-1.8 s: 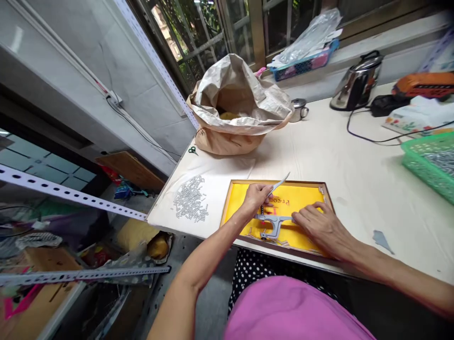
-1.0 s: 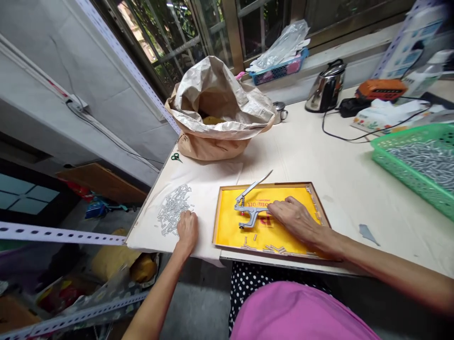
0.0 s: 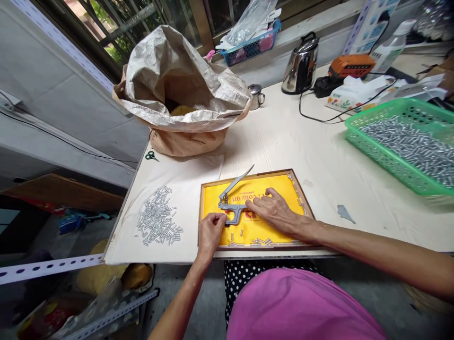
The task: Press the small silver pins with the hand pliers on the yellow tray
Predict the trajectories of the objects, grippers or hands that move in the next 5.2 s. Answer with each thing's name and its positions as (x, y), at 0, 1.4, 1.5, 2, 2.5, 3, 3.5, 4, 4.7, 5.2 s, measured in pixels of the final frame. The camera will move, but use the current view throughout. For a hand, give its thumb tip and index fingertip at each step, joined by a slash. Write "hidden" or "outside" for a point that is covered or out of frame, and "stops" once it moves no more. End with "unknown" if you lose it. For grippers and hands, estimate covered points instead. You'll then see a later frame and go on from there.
silver hand pliers: (236, 207) (238, 206) (239, 205) (244, 210) (242, 213) (245, 215) (241, 209) (237, 204) (236, 208) (237, 209)
small silver pin: hidden hidden hidden hidden hidden hidden hidden (206, 213) (226, 219) (228, 223)
left hand: (225, 215)/(226, 218) (230, 215)/(226, 227) (228, 215)/(225, 220) (247, 210)/(240, 195) (246, 208)/(242, 196) (235, 189)/(238, 183) (171, 213)/(175, 217) (205, 213)/(205, 214) (231, 216)/(226, 220) (234, 218)/(228, 222)
right hand: (255, 205)/(250, 206) (248, 209)/(239, 188) (248, 208)/(239, 189) (250, 204)/(244, 194) (251, 210)/(249, 196) (259, 216)/(261, 218) unknown

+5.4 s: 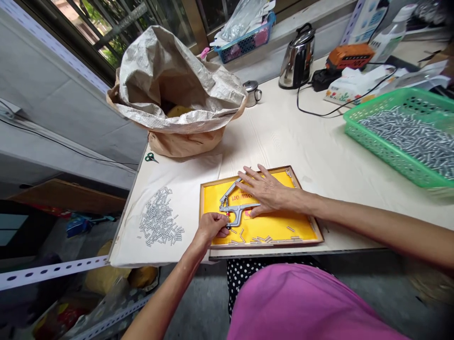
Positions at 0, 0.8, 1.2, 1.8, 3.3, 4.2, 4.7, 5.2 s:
silver hand pliers: (236, 206) (236, 209) (241, 205) (242, 215) (248, 194) (237, 203) stops
small silver pin: hidden hidden hidden hidden (214, 216) (224, 213) (228, 218) (229, 220)
left hand: (234, 217)/(228, 221) (235, 216)/(229, 200) (240, 207)/(240, 197) unknown
right hand: (249, 214)/(237, 185) (244, 207)/(233, 190) (251, 199)/(245, 197) (253, 208)/(251, 206) (273, 197)/(270, 201) (260, 201)/(257, 205) (259, 205)/(256, 209) (255, 208)/(252, 206)

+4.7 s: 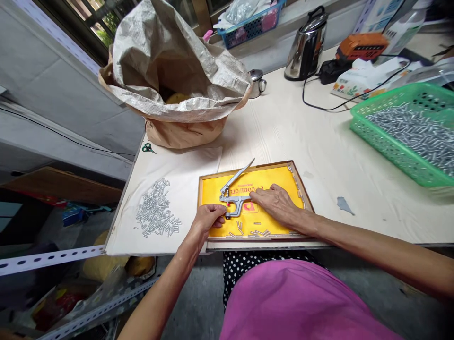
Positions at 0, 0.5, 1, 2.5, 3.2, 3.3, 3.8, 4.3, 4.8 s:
left hand: (231, 207)/(224, 212) (232, 212)/(227, 215) (234, 211)/(227, 216) (251, 213)/(251, 211) (171, 216)/(175, 220) (180, 211)/(184, 213) (225, 206)/(226, 208) (224, 208)/(225, 210) (222, 210)/(223, 213)
right hand: (258, 199)/(255, 203) (253, 202)/(251, 200) (247, 203)/(236, 176) (254, 180)/(261, 182) (257, 179)/(263, 181) (257, 178)/(262, 180) (252, 175)/(258, 175) (250, 173)/(255, 173) (246, 201)/(244, 177)

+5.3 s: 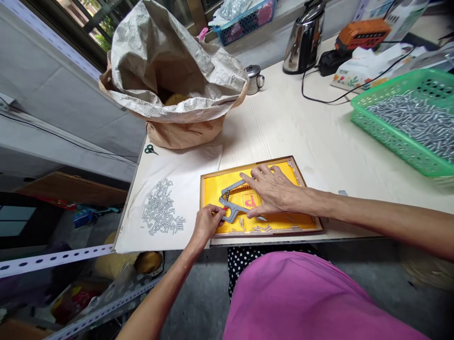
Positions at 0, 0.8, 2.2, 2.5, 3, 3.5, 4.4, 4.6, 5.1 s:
silver hand pliers: (234, 204) (234, 206) (233, 205) (233, 205) (233, 205) (236, 200) (245, 160) (251, 163) (253, 182)
left hand: (223, 211)/(224, 214) (223, 211)/(224, 215) (223, 213)/(223, 216) (223, 212)/(223, 216) (223, 212)/(221, 210) (237, 202)/(234, 189) (225, 197)/(227, 189) (234, 211)/(239, 213) (222, 207)/(228, 202)
right hand: (247, 214)/(242, 179) (250, 212)/(241, 184) (245, 209)/(239, 185) (247, 216)/(240, 187) (249, 210)/(243, 186) (245, 195)/(241, 188) (272, 144)/(272, 149) (284, 143)/(283, 148) (283, 161)/(283, 162)

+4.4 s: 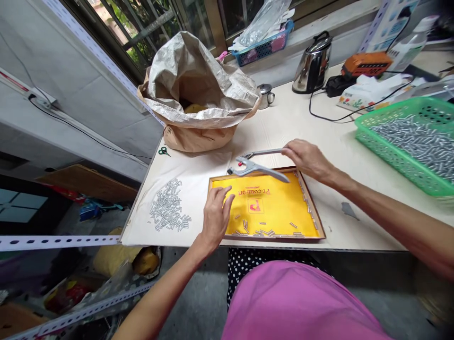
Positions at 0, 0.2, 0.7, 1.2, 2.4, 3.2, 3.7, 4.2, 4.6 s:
silver hand pliers: (253, 165) (259, 169) (260, 187) (243, 202) (243, 198) (242, 199) (241, 198) (247, 199) (250, 199)
left hand: (232, 197)/(235, 190) (239, 213)/(244, 216) (229, 208)/(234, 203) (181, 217)/(185, 221) (232, 206)/(232, 209) (234, 209)/(233, 212) (232, 209)/(231, 211) (249, 201)/(248, 184) (253, 202)/(251, 188)
right hand: (280, 152)/(280, 157) (291, 152)/(290, 157) (289, 169)/(289, 170) (260, 180)/(264, 182) (250, 198)/(253, 202) (253, 206)/(242, 176) (251, 200)/(245, 180) (256, 194)/(249, 190) (255, 200)/(256, 193)

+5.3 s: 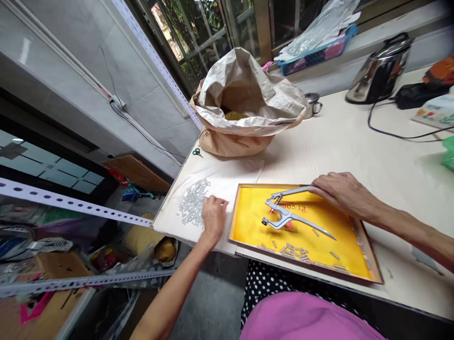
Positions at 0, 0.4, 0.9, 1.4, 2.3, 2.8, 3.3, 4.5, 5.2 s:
silver hand pliers: (284, 211) (276, 218) (276, 218) (276, 218) (277, 223) (276, 227) (273, 224) (280, 207) (284, 217)
small silver pin: hidden hidden (251, 215) (261, 222) (262, 231) (263, 232) hidden hidden hidden
left hand: (227, 203)/(227, 205) (207, 207)/(208, 211) (251, 216)/(250, 215) (265, 219)/(259, 222) (264, 230)/(261, 232) (263, 231)/(261, 234) (265, 229)/(259, 216) (295, 228)/(293, 226) (210, 219)/(212, 222)
right hand: (309, 193)/(314, 195) (296, 199)/(302, 202) (292, 196)/(301, 200) (291, 193)/(299, 195) (286, 232)/(283, 201) (294, 242)/(291, 208) (292, 230)/(284, 206) (298, 195)/(305, 196) (309, 200)/(316, 202)

